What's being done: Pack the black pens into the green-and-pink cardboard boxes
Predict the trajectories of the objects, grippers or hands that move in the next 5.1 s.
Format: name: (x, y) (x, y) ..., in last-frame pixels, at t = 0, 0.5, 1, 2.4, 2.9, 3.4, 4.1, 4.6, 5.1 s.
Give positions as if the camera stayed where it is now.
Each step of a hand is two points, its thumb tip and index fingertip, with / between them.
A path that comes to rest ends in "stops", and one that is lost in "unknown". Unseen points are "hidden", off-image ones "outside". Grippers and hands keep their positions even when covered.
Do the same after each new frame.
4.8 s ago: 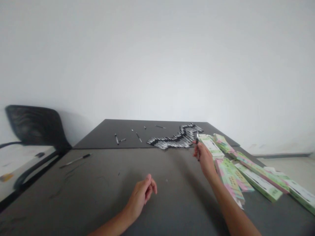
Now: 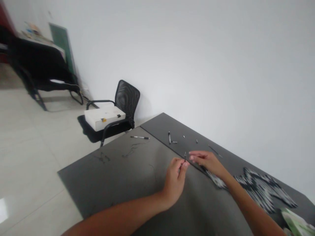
thin pen ink refill: (183, 163) (193, 175) (193, 176) (218, 218) (230, 217) (247, 220) outside outside outside
clear pen barrel with black grip: (170, 138) (169, 137) (177, 132) (213, 227) (214, 233) (217, 227) (219, 234) outside outside
left hand: (186, 164)/(189, 168) (194, 181)/(195, 181) (191, 181)/(194, 185) (215, 220)/(209, 224) (216, 226)/outside (216, 225)/outside (216, 233)/outside outside outside
right hand: (188, 157)/(186, 155) (169, 136)/(170, 135) (178, 130)/(179, 136) (216, 222)/(205, 218) (230, 213)/(217, 213) (260, 216)/(245, 210) outside/(276, 231) outside outside

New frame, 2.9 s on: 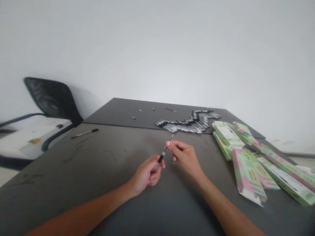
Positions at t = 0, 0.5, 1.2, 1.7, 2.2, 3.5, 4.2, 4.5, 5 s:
thin pen ink refill: (168, 145) (178, 139) (186, 140) (190, 139) (188, 143) (170, 149) hidden hidden hidden
clear pen barrel with black grip: (159, 162) (160, 157) (161, 160) (163, 164) (164, 166) (160, 159) (151, 147) (148, 142) (148, 142)
left hand: (161, 157)/(163, 167) (160, 157)/(160, 172) (161, 161)/(158, 174) (161, 166)/(158, 178) (161, 167)/(157, 180) (159, 161)/(159, 173) (151, 150)/(155, 157) (149, 145)/(152, 150) (148, 143)/(152, 150)
right hand: (166, 142)/(164, 149) (184, 132)/(180, 134) (191, 131)/(190, 134) (195, 131)/(193, 135) (192, 134)/(190, 137) (168, 152)/(164, 145) (164, 152)/(161, 159) (160, 156)/(161, 167) (158, 156)/(161, 169)

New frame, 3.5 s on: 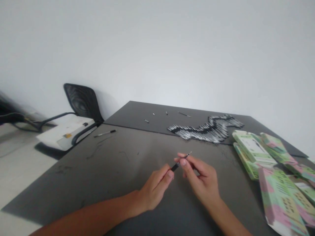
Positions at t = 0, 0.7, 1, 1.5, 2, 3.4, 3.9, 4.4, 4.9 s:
clear pen barrel with black grip: (173, 169) (164, 155) (161, 150) (161, 150) (159, 148) (159, 149) (158, 147) (161, 146) (164, 147)
left hand: (172, 171)/(171, 182) (164, 158)/(167, 165) (162, 152)/(165, 157) (161, 150)/(165, 157) (160, 149)/(163, 151) (161, 149)/(161, 154) (158, 147)/(161, 152) (158, 147)/(164, 151) (160, 147)/(168, 150)
right hand: (182, 163)/(178, 155) (177, 161)/(173, 167) (172, 164)/(172, 176) (171, 165)/(173, 178) (171, 166)/(173, 178) (171, 166)/(173, 178) (180, 150)/(182, 149) (156, 116)/(157, 114) (154, 115)/(155, 113)

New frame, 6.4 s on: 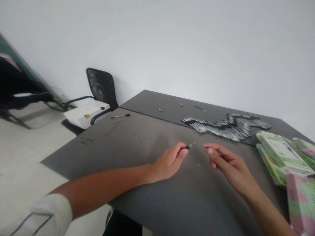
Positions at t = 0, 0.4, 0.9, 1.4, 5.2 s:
clear pen barrel with black grip: (187, 148) (190, 156) (192, 161) stops
small silver pen tip cone: (205, 147) (205, 153) (210, 155) (208, 160) (198, 158)
left hand: (187, 151)/(188, 153) (191, 158)/(191, 161) (193, 163)/(192, 167) (195, 166)/(194, 168) (195, 166)/(195, 170)
right hand: (208, 150)/(202, 146) (206, 155)/(200, 148) (211, 156)/(204, 151) (209, 161)/(205, 156) (198, 161)/(192, 152)

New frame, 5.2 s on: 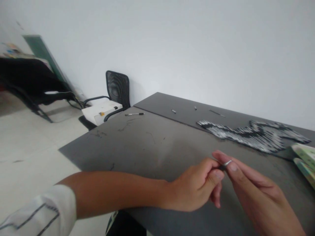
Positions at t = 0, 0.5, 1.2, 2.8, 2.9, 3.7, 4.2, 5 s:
clear pen barrel with black grip: (220, 168) (221, 167) (221, 166) hidden (211, 150) (222, 171) (223, 179) (223, 180)
small silver pen tip cone: (228, 163) (227, 162) (228, 160) hidden (218, 145) (235, 169) (236, 178) (238, 178)
clear pen cap with black clip: (174, 111) (174, 111) (174, 111) (176, 112) (177, 109) (257, 167) (256, 179) (254, 175)
right hand: (228, 167)/(216, 156) (226, 165)/(215, 154) (229, 163)/(213, 155) (173, 111)/(175, 109) (174, 110)/(177, 109) (268, 171)/(249, 161) (263, 180)/(252, 172) (261, 174)/(251, 168)

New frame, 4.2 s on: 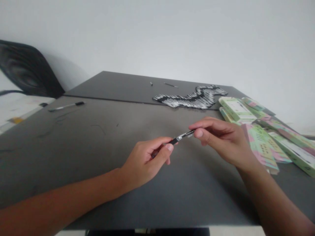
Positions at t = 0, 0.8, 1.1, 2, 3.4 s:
clear pen barrel with black grip: (170, 143) (171, 144) (171, 144) (175, 152) (164, 149)
clear pen cap with black clip: (188, 133) (187, 132) (180, 138) (190, 146) (173, 126)
left hand: (172, 146)/(178, 146) (172, 146)/(178, 148) (173, 147)/(177, 147) (175, 155)/(170, 170) (170, 139)/(172, 153)
right hand: (193, 132)/(188, 128) (194, 127)/(188, 125) (186, 134)/(181, 132) (204, 127)/(174, 112) (167, 141)/(157, 132)

